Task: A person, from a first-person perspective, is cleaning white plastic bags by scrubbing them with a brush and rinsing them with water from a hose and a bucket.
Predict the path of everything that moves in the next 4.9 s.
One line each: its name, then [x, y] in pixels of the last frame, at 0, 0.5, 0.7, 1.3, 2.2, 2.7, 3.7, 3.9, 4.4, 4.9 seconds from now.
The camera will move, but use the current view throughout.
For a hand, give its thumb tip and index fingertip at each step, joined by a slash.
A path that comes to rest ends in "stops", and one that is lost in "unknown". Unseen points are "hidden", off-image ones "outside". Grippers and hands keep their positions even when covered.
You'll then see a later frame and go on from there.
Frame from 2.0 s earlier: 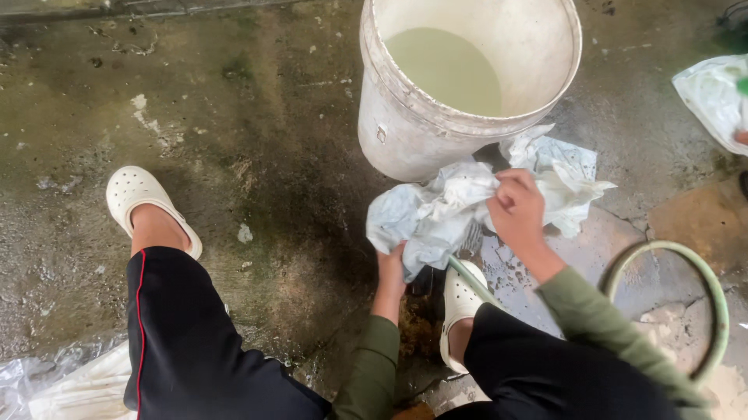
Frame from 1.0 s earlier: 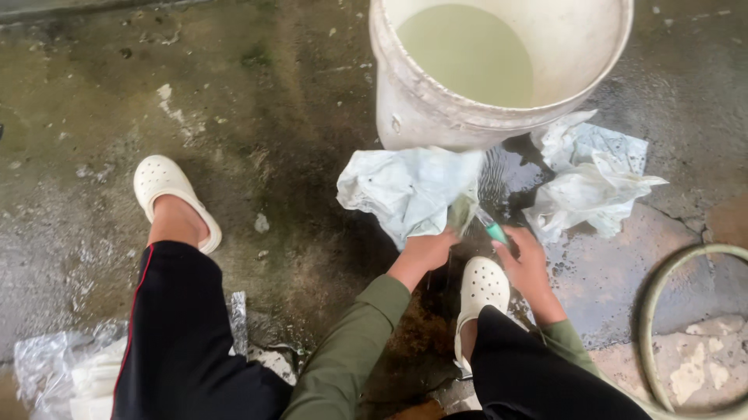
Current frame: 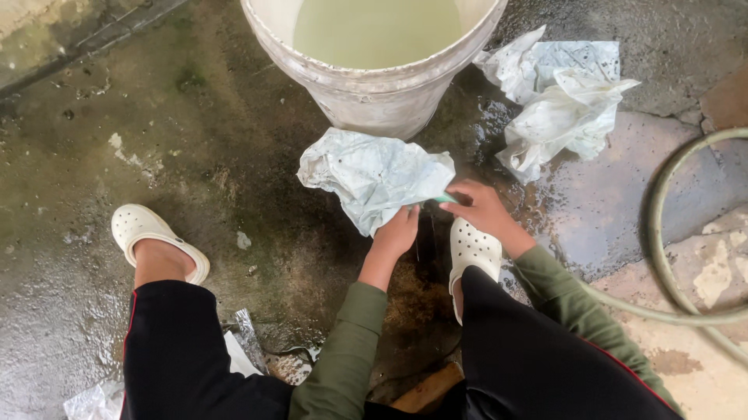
green garden hose: [446, 199] [574, 286] [432, 207] [592, 280] [445, 187] [433, 200] [438, 195] [446, 179] [433, 201] [452, 208]
left hand: [421, 203]/[410, 192] [411, 200]/[415, 207] [427, 192]/[423, 202] [381, 206]/[367, 180] [407, 167]/[405, 156] [428, 182]/[423, 181] [407, 180]/[407, 198] [398, 183]/[398, 200] [384, 176]/[391, 188] [387, 172]/[395, 184]
right hand: [443, 204]/[445, 193] [421, 213]/[423, 211] [418, 215]/[420, 207] [429, 187]/[428, 175] [437, 196]/[441, 180] [428, 213]/[438, 203] [434, 206]/[435, 194] [442, 194]/[449, 184] [433, 216]/[434, 208] [444, 195]/[447, 189]

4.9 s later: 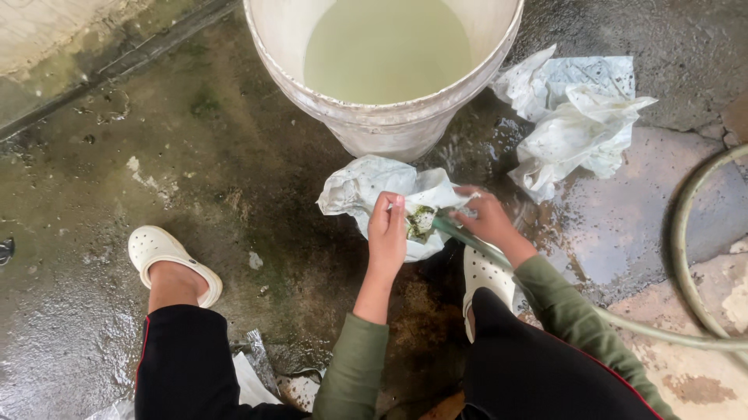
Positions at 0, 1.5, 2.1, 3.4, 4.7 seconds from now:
white plastic bag with green residue: [392, 196] [396, 207] [406, 214] [425, 202] [356, 243]
green garden hose: [462, 234] [458, 260] stops
left hand: [395, 200]/[404, 212] [338, 218]/[330, 223] [337, 229]/[325, 239] [344, 228]/[334, 228] [349, 245]/[356, 222]
right hand: [454, 216]/[457, 211] [495, 178]/[474, 178] [506, 181]/[480, 178] [540, 177]/[527, 153] [440, 222]/[431, 202]

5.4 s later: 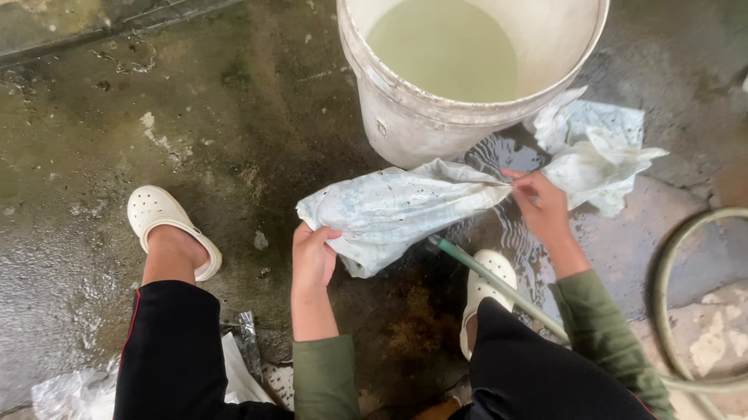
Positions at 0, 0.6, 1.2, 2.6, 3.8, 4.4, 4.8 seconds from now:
white plastic bag with green residue: [392, 210] [408, 225] [374, 212] [326, 243] [378, 226] [380, 224] [362, 221]
left hand: [338, 234]/[335, 216] [360, 225]/[350, 227] [391, 267]/[388, 264] [276, 281]/[261, 274] [415, 275]/[357, 245] [388, 265]/[330, 230] [371, 234]/[344, 226]
right hand: [510, 192]/[511, 186] [466, 179]/[454, 169] [378, 153]/[367, 145] [379, 188]/[392, 178] [344, 261]/[345, 222] [364, 282]/[334, 237] [339, 305]/[316, 251]

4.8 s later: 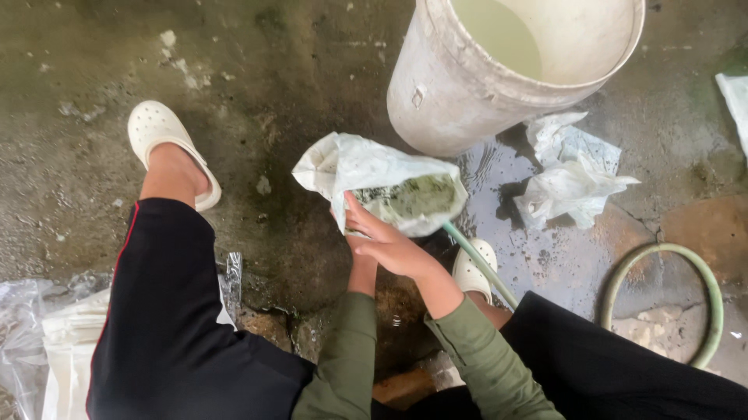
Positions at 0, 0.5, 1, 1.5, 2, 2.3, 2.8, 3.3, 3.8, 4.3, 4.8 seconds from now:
white plastic bag with green residue: [383, 184] [377, 187] [402, 199] [400, 204] [422, 187] [418, 171] [422, 197] [423, 199] [406, 197] [366, 181] [388, 200]
left hand: [380, 204]/[356, 191] [360, 191]/[362, 205] [373, 190]/[382, 187] [376, 170]/[379, 170] [375, 167]/[365, 147] [422, 193]/[365, 181] [377, 206]/[375, 188] [382, 205]/[384, 205] [369, 198]/[388, 187] [354, 171]/[356, 175] [379, 194]/[362, 186]
right hand: [358, 250]/[346, 195] [404, 204]/[409, 158] [435, 159]/[430, 146] [421, 180]/[427, 169] [456, 170]/[469, 162] [458, 172]/[460, 166] [467, 198]/[455, 195] [454, 183]/[460, 197] [440, 202]/[454, 190] [417, 184]/[407, 169] [400, 202]/[413, 185]

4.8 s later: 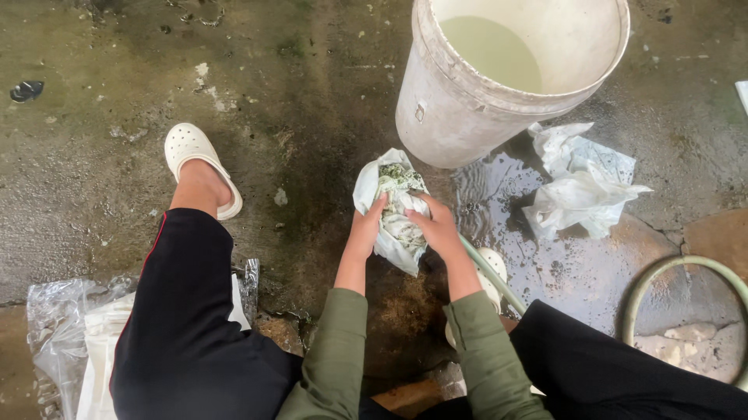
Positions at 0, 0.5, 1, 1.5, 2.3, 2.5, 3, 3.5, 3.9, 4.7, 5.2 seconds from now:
white plastic bag with green residue: [394, 208] [412, 212] [420, 185] [373, 212] [398, 196] [385, 193] [376, 204] [406, 202] [434, 182] [358, 177] [379, 200]
green garden hose: [489, 272] [489, 272] [489, 272] [489, 272] [489, 272] [489, 272] [489, 272] [489, 272] [489, 272] [475, 230] [510, 268]
left hand: [385, 202]/[372, 196] [376, 229]/[373, 216] [381, 182]/[368, 157] [333, 178]/[337, 176] [342, 181]/[331, 180] [410, 191]/[417, 193] [420, 226]/[410, 161] [402, 200]/[408, 178] [417, 191]/[413, 175] [387, 219]/[356, 203] [418, 247]/[393, 239]
right hand: [403, 208]/[417, 193] [460, 211]/[462, 201] [440, 211]/[426, 195] [419, 243]/[403, 236] [462, 200]/[469, 183] [444, 192]/[465, 179] [424, 207]/[429, 184] [457, 204]/[459, 191] [467, 210]/[472, 188] [454, 237]/[470, 235] [426, 238]/[432, 235]

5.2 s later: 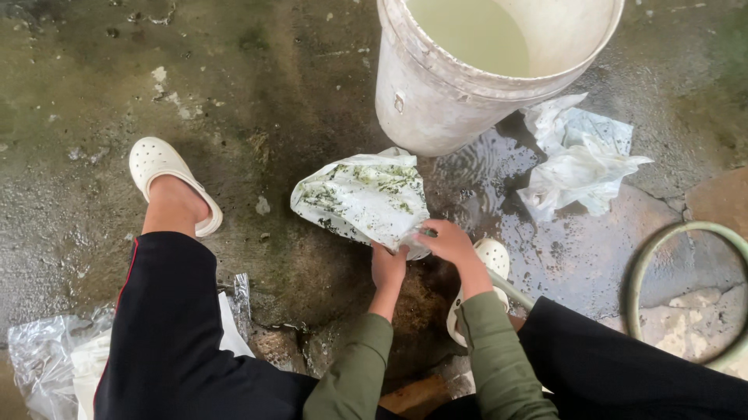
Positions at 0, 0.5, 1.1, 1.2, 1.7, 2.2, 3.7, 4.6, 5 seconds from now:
white plastic bag with green residue: [362, 198] [359, 200] [359, 200] [359, 200] [359, 200] [359, 200] [385, 202] [407, 201] [405, 198]
green garden hose: [503, 285] [457, 247] [467, 233] [467, 243] [472, 235] [460, 247] [466, 187] [478, 183] [483, 179]
left hand: [408, 244]/[381, 236] [430, 217]/[435, 215] [428, 204]/[438, 195] [431, 211]/[444, 201] [491, 265]/[493, 258] [497, 266]/[492, 264] [405, 160]/[392, 162] [446, 176]/[456, 171] [419, 164]/[417, 146]
right hand: [415, 235]/[422, 230] [439, 239]/[434, 241] [458, 217]/[455, 228] [451, 232]/[452, 235] [450, 245]/[467, 246] [437, 233]/[450, 242] [451, 226]/[446, 234] [456, 227]/[461, 228] [460, 228]/[464, 231]

